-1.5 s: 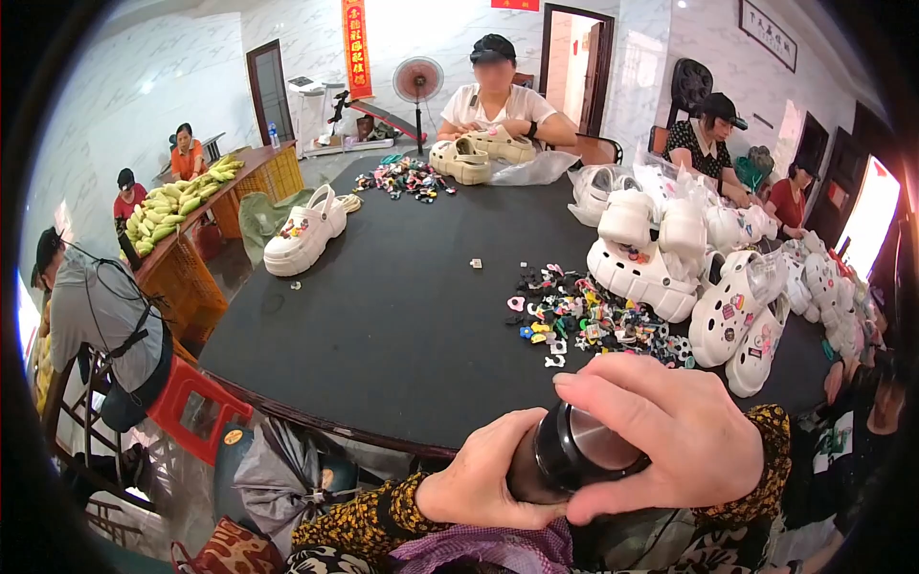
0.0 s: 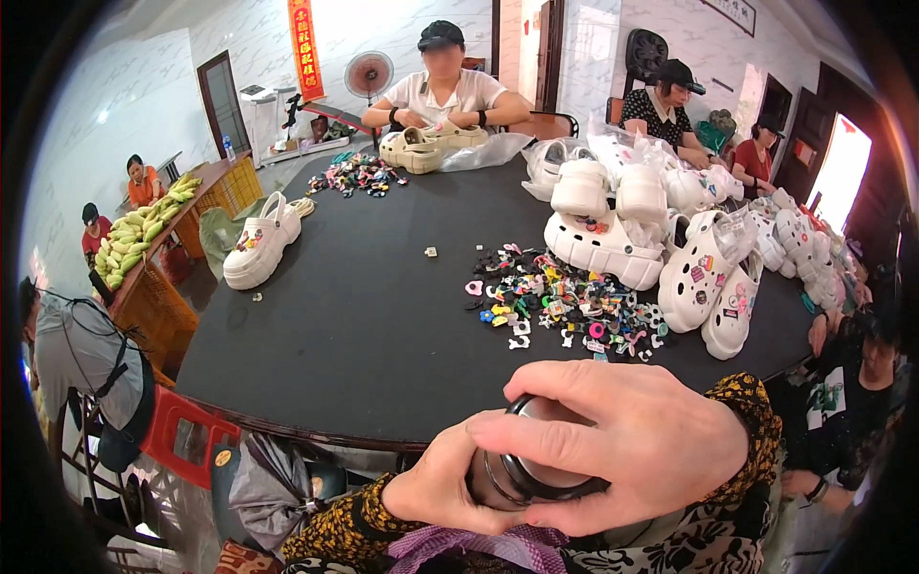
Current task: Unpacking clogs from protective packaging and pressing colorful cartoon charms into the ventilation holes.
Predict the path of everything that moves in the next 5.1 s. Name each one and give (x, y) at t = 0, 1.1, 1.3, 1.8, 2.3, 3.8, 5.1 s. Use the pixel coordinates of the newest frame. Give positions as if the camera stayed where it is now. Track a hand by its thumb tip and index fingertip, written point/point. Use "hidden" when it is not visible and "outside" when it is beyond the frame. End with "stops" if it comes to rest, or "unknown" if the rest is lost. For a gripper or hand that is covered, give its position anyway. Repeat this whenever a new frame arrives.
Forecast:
black steel-rimmed thermos bottle: (491, 476) (490, 500) (515, 495) (514, 519) (522, 501) (432, 508) (284, 466)
black thermos lid with silver top: (549, 448) (569, 481) (593, 416) (614, 367) (629, 393) (624, 398) (646, 389)
left hand: (519, 511)/(531, 425) (485, 554)/(547, 456) (501, 556)/(536, 447) (513, 486)/(523, 451) (520, 493)/(526, 457) (454, 495)/(431, 445) (319, 503)/(266, 420)
right hand: (540, 505)/(490, 431) (586, 519)/(543, 526) (603, 500)/(585, 399) (657, 346)/(610, 330) (666, 376)/(624, 364) (656, 379)/(614, 369) (678, 373)/(641, 360)

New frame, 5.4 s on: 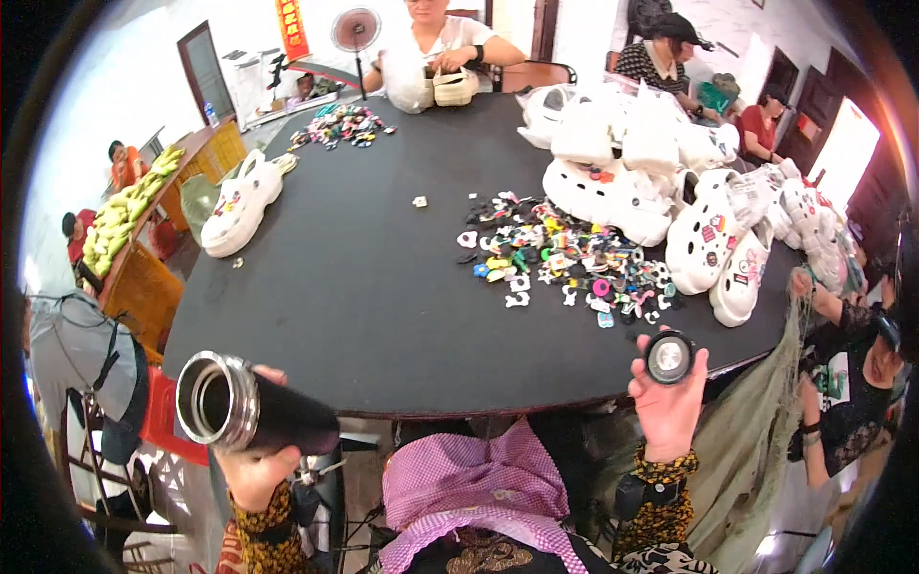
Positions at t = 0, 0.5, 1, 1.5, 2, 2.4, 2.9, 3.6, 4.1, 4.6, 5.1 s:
black steel-rimmed thermos bottle: (261, 413) (381, 372) (512, 346) (540, 361) (556, 455) (556, 452) (542, 452) (434, 417) (385, 480) (186, 372) (116, 369)
black thermos lid with silver top: (668, 357) (683, 371) (681, 342) (600, 343) (642, 318) (622, 320) (632, 325) (634, 323) (640, 325) (636, 309) (634, 315)
left hand: (296, 452)/(240, 360) (433, 430)/(386, 315) (551, 410)/(515, 300) (585, 418)/(550, 317) (615, 500)/(577, 380) (580, 512)/(581, 376) (533, 415)/(521, 358) (487, 492)/(450, 415) (398, 446)/(354, 388) (201, 405)/(173, 321) (90, 361)/(85, 325)
right hand: (707, 349)/(668, 330) (719, 365)/(683, 343) (718, 339)/(680, 310) (645, 342)/(600, 316) (680, 318)/(639, 295) (657, 315)/(616, 299) (666, 320)/(625, 303) (668, 318)/(628, 297) (673, 323)/(635, 304) (668, 306)/(635, 285) (663, 309)/(620, 292)

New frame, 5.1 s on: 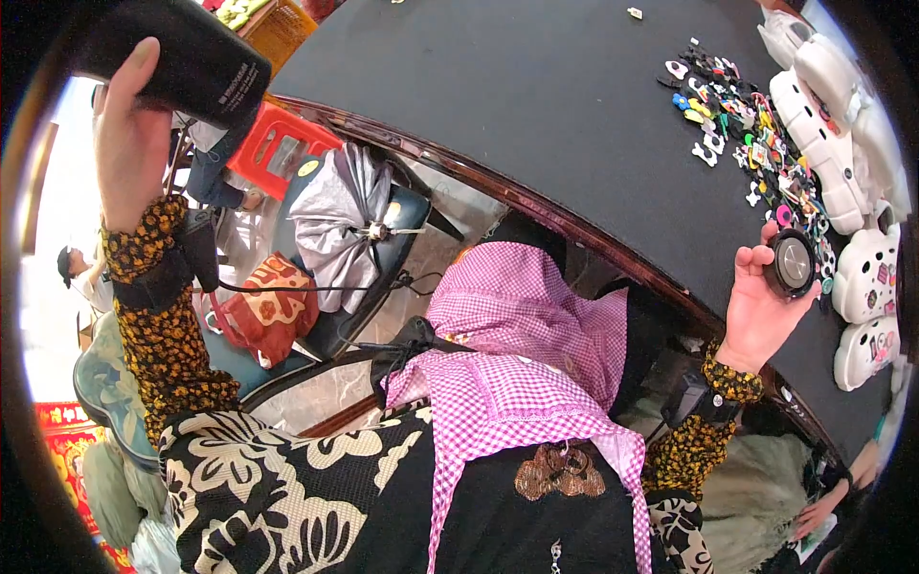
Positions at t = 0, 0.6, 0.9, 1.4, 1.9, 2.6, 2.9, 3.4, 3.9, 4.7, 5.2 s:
black steel-rimmed thermos bottle: (175, 57) outside hidden (853, 172) hidden hidden hidden (887, 389) hidden hidden hidden
black thermos lid with silver top: (791, 263) (776, 261) (775, 267) (771, 260) (776, 263) stops
right hand: (819, 284)/(792, 229) (809, 286)/(788, 234) (802, 295)/(783, 243) (798, 288)/(778, 233) (803, 292)/(783, 239) (803, 293)/(783, 239) unknown

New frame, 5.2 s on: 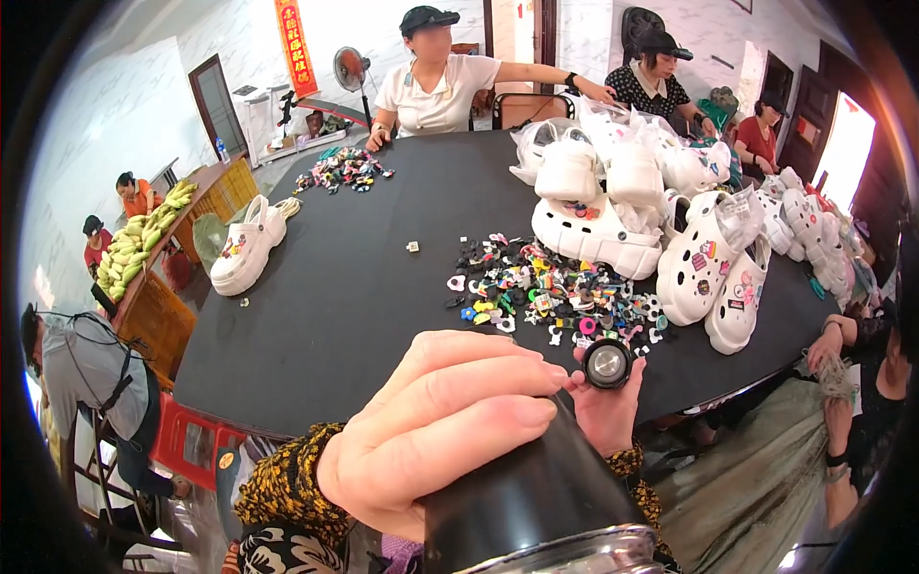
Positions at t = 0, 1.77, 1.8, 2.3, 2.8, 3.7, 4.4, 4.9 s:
black steel-rimmed thermos bottle: (524, 488) (505, 490) (506, 489) (509, 491) (489, 481) (504, 496) (501, 499) (470, 450)
left hand: (537, 476)/(532, 408) (522, 486)/(520, 402) (521, 489)/(522, 399) (529, 488)/(516, 416) (508, 513)/(505, 437) (534, 506)/(519, 416) (523, 491)/(514, 418) (585, 482)/(523, 450)

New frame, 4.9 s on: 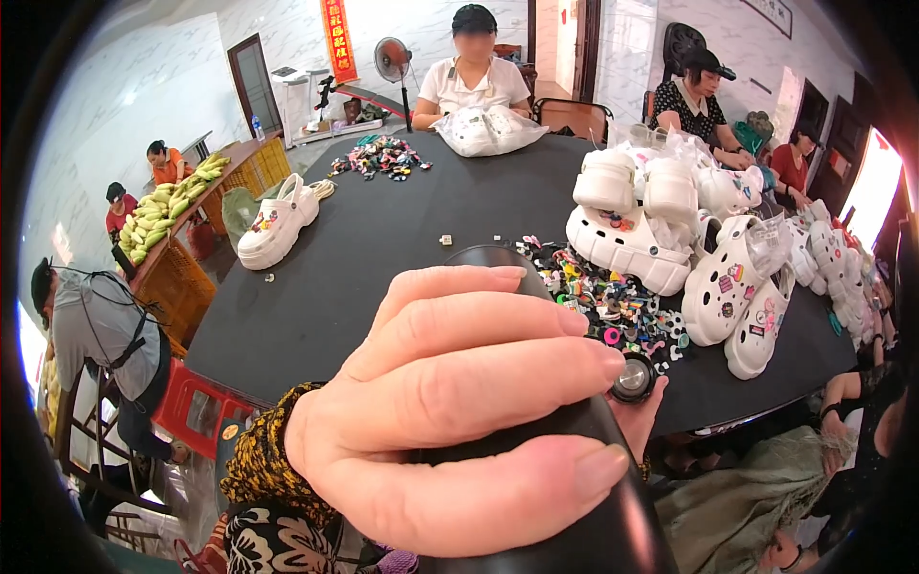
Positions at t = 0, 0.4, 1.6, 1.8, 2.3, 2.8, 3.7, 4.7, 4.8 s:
black steel-rimmed thermos bottle: (524, 430) (528, 486) (485, 452) (503, 490) hidden hidden (441, 448) hidden hidden
black thermos lid with silver top: (633, 377) hidden (539, 425) (518, 423) (510, 396) (521, 435) (523, 431) (531, 476) (531, 465)
left hand: (624, 472)/(588, 428) (537, 464)/(559, 407) (508, 489)/(513, 397) (491, 492)/(507, 400) (520, 453)/(492, 379) (500, 479)/(490, 390) (495, 482)/(477, 393) (497, 497)/(499, 418) (502, 498)/(506, 419)
right hand: (668, 375)/(631, 353) (667, 375)/(630, 353) (522, 468)/(497, 399) (500, 470)/(485, 395) (472, 431)/(501, 347) (494, 477)/(483, 409) (500, 471)/(494, 403) (503, 514)/(492, 442) (499, 515)/(491, 453)

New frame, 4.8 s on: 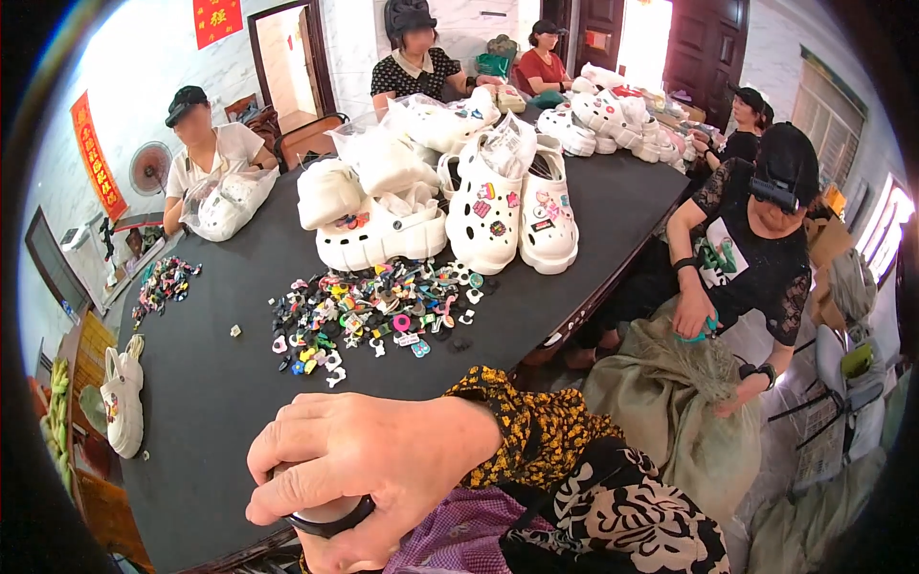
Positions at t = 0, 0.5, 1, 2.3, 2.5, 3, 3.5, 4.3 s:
black steel-rimmed thermos bottle: hidden hidden (316, 456) (377, 519) (363, 499) (340, 495) (339, 502) (348, 512)
black thermos lid with silver top: (327, 507) (324, 497) (254, 422) (344, 516) (319, 494) (304, 473) (313, 482) (320, 494)
left hand: (387, 527)/(338, 462) (405, 524)/(357, 466) (358, 466)/(281, 425) (424, 547)/(368, 464) (410, 514)/(333, 449) (390, 505)/(309, 447) (392, 514)/(313, 450) (398, 524)/(318, 455)
right hand: (346, 557)/(278, 517) (331, 539)/(268, 514) (285, 427)/(260, 355) (397, 564)/(312, 531) (340, 536)/(273, 474) (366, 517)/(272, 452) (401, 538)/(275, 440) (416, 542)/(269, 463)

